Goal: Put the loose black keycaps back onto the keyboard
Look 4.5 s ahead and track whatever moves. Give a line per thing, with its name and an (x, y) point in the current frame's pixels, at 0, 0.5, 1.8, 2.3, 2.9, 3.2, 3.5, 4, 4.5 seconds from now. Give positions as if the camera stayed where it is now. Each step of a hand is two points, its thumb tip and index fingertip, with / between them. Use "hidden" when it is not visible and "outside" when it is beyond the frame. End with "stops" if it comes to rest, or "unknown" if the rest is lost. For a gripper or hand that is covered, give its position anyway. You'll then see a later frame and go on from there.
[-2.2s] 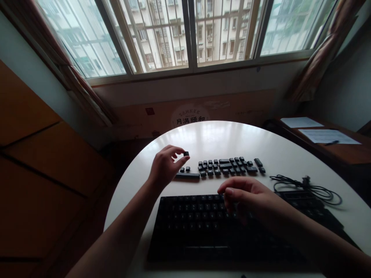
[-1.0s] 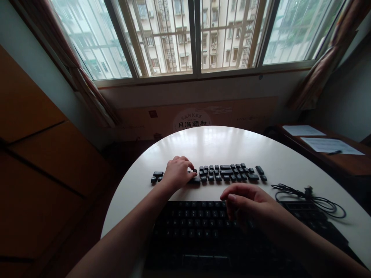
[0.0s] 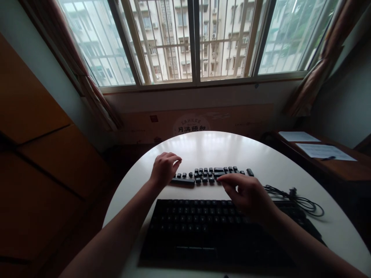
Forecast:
small black keycap: (197, 171) (197, 171) (195, 169) (193, 160) (201, 183) (207, 200) (215, 224) (215, 220) hidden
left hand: (179, 161)/(181, 162) (193, 167)/(195, 166) (197, 167)/(195, 162) (195, 161)/(193, 159) (202, 222)/(202, 224) (210, 233)/(205, 234) (211, 232)/(206, 234) (210, 230)/(210, 231) (212, 226)/(220, 202)
right hand: (224, 185)/(216, 183) (227, 181)/(219, 178) (230, 177)/(224, 174) (231, 176)/(225, 174) (226, 186)/(219, 185) (227, 214)/(230, 220) (223, 230)/(235, 234) (218, 228)/(231, 231) (217, 229)/(232, 232)

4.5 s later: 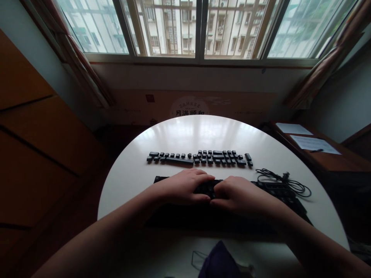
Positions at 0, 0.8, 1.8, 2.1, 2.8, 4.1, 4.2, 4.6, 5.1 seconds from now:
left hand: (208, 201)/(217, 181) (209, 202)/(217, 182) (210, 202)/(217, 181) (209, 197)/(215, 180) (201, 192)/(209, 182) (215, 209)/(212, 182) stops
right hand: (213, 204)/(227, 206) (215, 206)/(218, 206) (214, 204)/(218, 206) (215, 205)/(219, 206) (216, 207)/(220, 208) (209, 147)/(208, 148) (205, 146)/(202, 147) (200, 151)/(197, 153) (198, 152)/(195, 153)

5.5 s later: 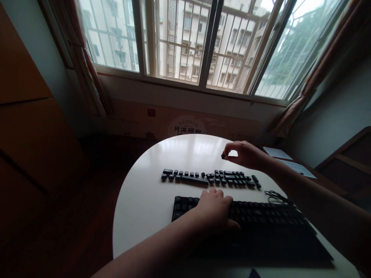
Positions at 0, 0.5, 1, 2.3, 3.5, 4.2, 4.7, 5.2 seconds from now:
small black keycap: (224, 156) (246, 218) (241, 220) hidden hidden hidden hidden hidden
small black keycap: (216, 171) (216, 171) (216, 171) (216, 171) (216, 170) (213, 165) (254, 204) (249, 221)
left hand: (243, 230)/(233, 202) (234, 213)/(229, 202) (230, 214)/(227, 203) (247, 220)/(239, 198) (249, 222)/(236, 200) (249, 220)/(238, 193) (251, 230)/(238, 195) (249, 234)/(239, 195)
right hand: (225, 158)/(225, 157) (255, 224)/(253, 224) (250, 224)/(254, 233) (263, 225)/(248, 219) (220, 170)/(214, 170) (216, 165)/(212, 166) (259, 208)/(258, 208) (256, 225)/(256, 231)

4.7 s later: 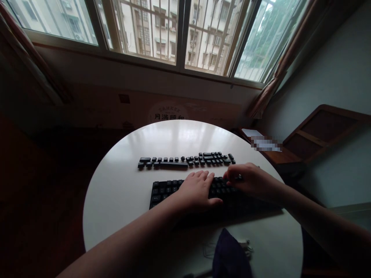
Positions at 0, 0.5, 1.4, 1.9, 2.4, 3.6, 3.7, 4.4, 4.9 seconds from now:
small black keycap: (226, 180) (223, 195) (222, 195) hidden hidden hidden hidden hidden hidden
small black keycap: (201, 154) (201, 154) (201, 154) (201, 154) (201, 154) (199, 150) (204, 148) (224, 193) hidden
left hand: (223, 202)/(214, 174) (222, 206)/(214, 175) (223, 206)/(216, 176) (221, 204)/(216, 175) (222, 207)/(216, 177) (219, 209)/(222, 205) (218, 206)/(220, 203) (214, 204)/(220, 201) (214, 203)/(219, 199)
right hand: (229, 183)/(228, 183) (227, 197)/(227, 202) (228, 196)/(228, 202) (227, 201)/(225, 209) (227, 193)/(225, 201) (201, 151)/(198, 150) (206, 151)/(203, 149) (231, 198)/(224, 195) (227, 195)/(225, 200)

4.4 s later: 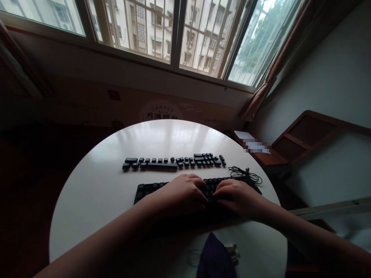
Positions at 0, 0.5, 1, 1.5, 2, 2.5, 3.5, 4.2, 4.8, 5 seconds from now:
wide black keycap: (198, 155) (198, 155) (198, 155) (198, 155) (196, 155) (201, 148) (222, 196) hidden hidden hidden
left hand: (202, 209)/(208, 205) (202, 208)/(208, 204) (210, 228)/(221, 197) (215, 231)/(219, 202) (214, 235)/(219, 201) (213, 237)/(219, 201) (209, 223)/(217, 203) stops
right hand: (220, 201)/(212, 199) (216, 199)/(214, 204) (225, 208)/(213, 196) (203, 154)/(200, 155) (197, 157)/(195, 155) (201, 151)/(199, 150) (226, 199)/(221, 198) (226, 200)/(221, 198) (228, 199)/(221, 196) (230, 199)/(221, 194)

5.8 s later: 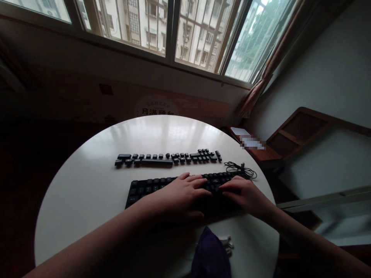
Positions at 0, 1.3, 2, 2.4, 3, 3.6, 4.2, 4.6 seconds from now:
small black keycap: (199, 151) (199, 151) (199, 151) (198, 150) (229, 168) (240, 184) hidden hidden
left hand: (201, 219)/(212, 196) (217, 216)/(218, 192) stops
right hand: (225, 193)/(219, 189) (208, 147)/(204, 146) (200, 151)/(197, 150) (199, 151)/(196, 151) (234, 173)/(229, 172) (245, 188)/(239, 187) (243, 202)/(236, 188) (242, 195)/(238, 192)

